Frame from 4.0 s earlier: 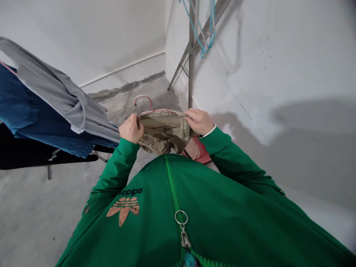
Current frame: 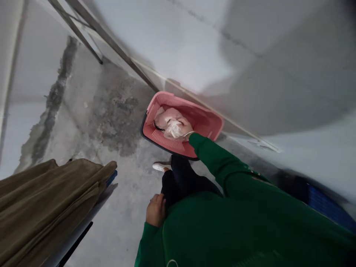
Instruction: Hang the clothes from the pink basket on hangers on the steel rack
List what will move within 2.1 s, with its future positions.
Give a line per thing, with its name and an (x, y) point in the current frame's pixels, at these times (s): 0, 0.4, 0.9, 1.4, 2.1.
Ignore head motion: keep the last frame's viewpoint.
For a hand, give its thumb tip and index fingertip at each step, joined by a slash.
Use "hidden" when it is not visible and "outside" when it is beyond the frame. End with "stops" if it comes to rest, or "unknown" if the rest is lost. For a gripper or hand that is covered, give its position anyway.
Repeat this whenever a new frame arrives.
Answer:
cream white garment: (175, 129) (182, 239) outside outside outside
left hand: (162, 200)/(164, 195) (147, 202)/(133, 179) outside outside outside
right hand: (177, 124)/(173, 123) outside unknown

